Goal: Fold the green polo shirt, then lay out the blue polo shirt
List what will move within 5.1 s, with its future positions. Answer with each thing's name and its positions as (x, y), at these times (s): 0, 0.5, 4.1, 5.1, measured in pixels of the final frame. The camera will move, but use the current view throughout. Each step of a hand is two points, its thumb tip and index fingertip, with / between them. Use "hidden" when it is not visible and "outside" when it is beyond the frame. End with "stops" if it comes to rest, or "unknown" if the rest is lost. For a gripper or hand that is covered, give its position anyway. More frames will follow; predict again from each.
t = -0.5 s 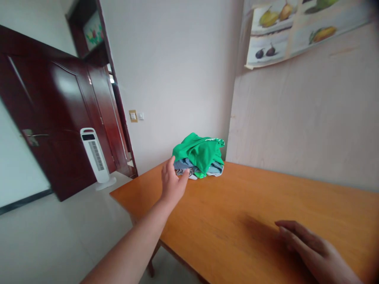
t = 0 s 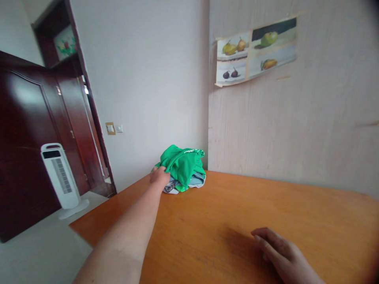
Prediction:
green polo shirt: (182, 163) (189, 164) (254, 224) (253, 223)
left hand: (170, 172)/(165, 169) (203, 172)/(204, 170) (235, 202)/(232, 208) (216, 193)/(222, 191)

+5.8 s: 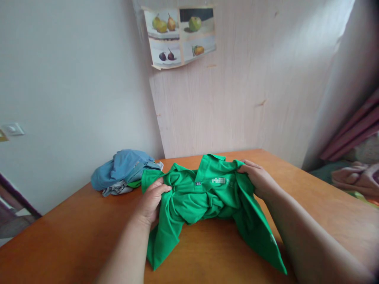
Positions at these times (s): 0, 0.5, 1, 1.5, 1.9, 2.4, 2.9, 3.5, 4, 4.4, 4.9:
green polo shirt: (204, 199) (202, 201) (204, 198) (201, 200) (199, 200) (198, 202) (202, 197) (189, 210) (193, 218) (199, 220) (201, 218)
left hand: (173, 187)/(175, 176) (171, 187)/(171, 181) (170, 189)/(170, 185) (175, 185)/(171, 179) (172, 182)/(169, 181) (175, 201)/(170, 191) (172, 199)/(172, 187) (156, 170)/(147, 157) (182, 202)/(178, 190) (183, 206)/(182, 201) (152, 191)/(151, 188)
right hand: (237, 171)/(238, 169) (230, 177)/(226, 176) (228, 179)/(227, 176) (228, 177)/(229, 174) (223, 175)/(227, 181) (227, 196)/(223, 196) (242, 161)/(240, 160) (239, 160)/(240, 152) (212, 191)/(208, 182) (220, 191)/(224, 192) (240, 179)/(238, 176)

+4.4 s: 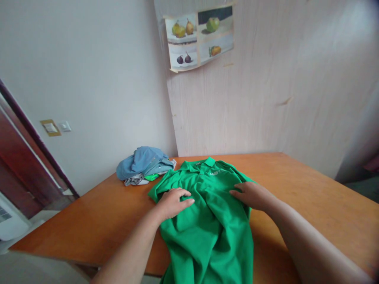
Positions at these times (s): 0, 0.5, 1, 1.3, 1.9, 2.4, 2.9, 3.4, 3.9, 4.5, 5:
green polo shirt: (207, 217) (209, 216) (208, 217) (209, 218) (209, 217) (209, 213) (206, 208) (212, 196) (209, 193) (203, 190) (197, 187)
left hand: (193, 201)/(192, 197) (165, 185)/(164, 182) (158, 189)/(160, 192) (161, 186)/(159, 183) (170, 187)/(162, 199) (162, 188)/(161, 192) (169, 186)/(168, 185) (182, 210)/(188, 203) (187, 212)/(193, 201) unknown
right hand: (231, 192)/(234, 193) (253, 182)/(252, 179) (253, 179)/(254, 182) (257, 170)/(258, 171) (251, 178)/(257, 182) (249, 181)/(253, 185) (242, 181)/(249, 186) (239, 185)/(246, 189) (236, 180)/(242, 185) (216, 230)/(214, 210) (222, 218)/(218, 218)

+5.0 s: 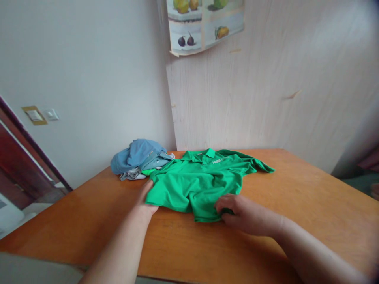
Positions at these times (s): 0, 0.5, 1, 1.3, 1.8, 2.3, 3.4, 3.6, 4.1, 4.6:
green polo shirt: (198, 183) (202, 175) (206, 177) (205, 175) (199, 175) (208, 197) (207, 202) (208, 205) (216, 206) (227, 210)
right hand: (226, 216)/(221, 216) (251, 164)/(248, 167) (233, 173)/(243, 184) (229, 192)/(237, 196) (272, 154)/(274, 157) (303, 152)/(284, 157) (250, 188)/(252, 190) (262, 188)/(264, 191) (276, 174)/(278, 180) (258, 179)/(260, 173)

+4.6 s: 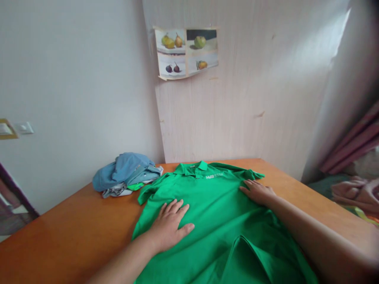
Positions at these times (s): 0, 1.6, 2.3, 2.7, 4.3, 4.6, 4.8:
green polo shirt: (213, 221) (206, 218) (205, 211) (204, 211) (211, 203) stops
right hand: (240, 187)/(242, 182) (224, 192)/(227, 184) (224, 192)/(226, 184) (223, 191)/(226, 184) (219, 163)/(221, 164) (221, 155)/(222, 157) (220, 156)/(223, 155)

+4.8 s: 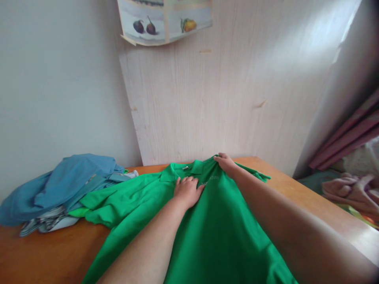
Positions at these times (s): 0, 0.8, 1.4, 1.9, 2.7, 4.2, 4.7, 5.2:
green polo shirt: (198, 221) (207, 226) (206, 226) (201, 225) (199, 227) (196, 225) stops
left hand: (205, 186)/(199, 184) (205, 187)/(197, 179) (204, 188)/(198, 180) (175, 177)/(176, 178) (182, 184)/(184, 178) (186, 182)/(189, 180) (188, 183)/(190, 182) (179, 182)/(181, 175)
right hand: (213, 157)/(216, 156) (247, 180)/(250, 181) (245, 190)/(248, 192) (215, 194)/(217, 183) (216, 194)/(218, 183) (195, 173)/(193, 172) (195, 173)/(193, 170) (185, 175)/(186, 169)

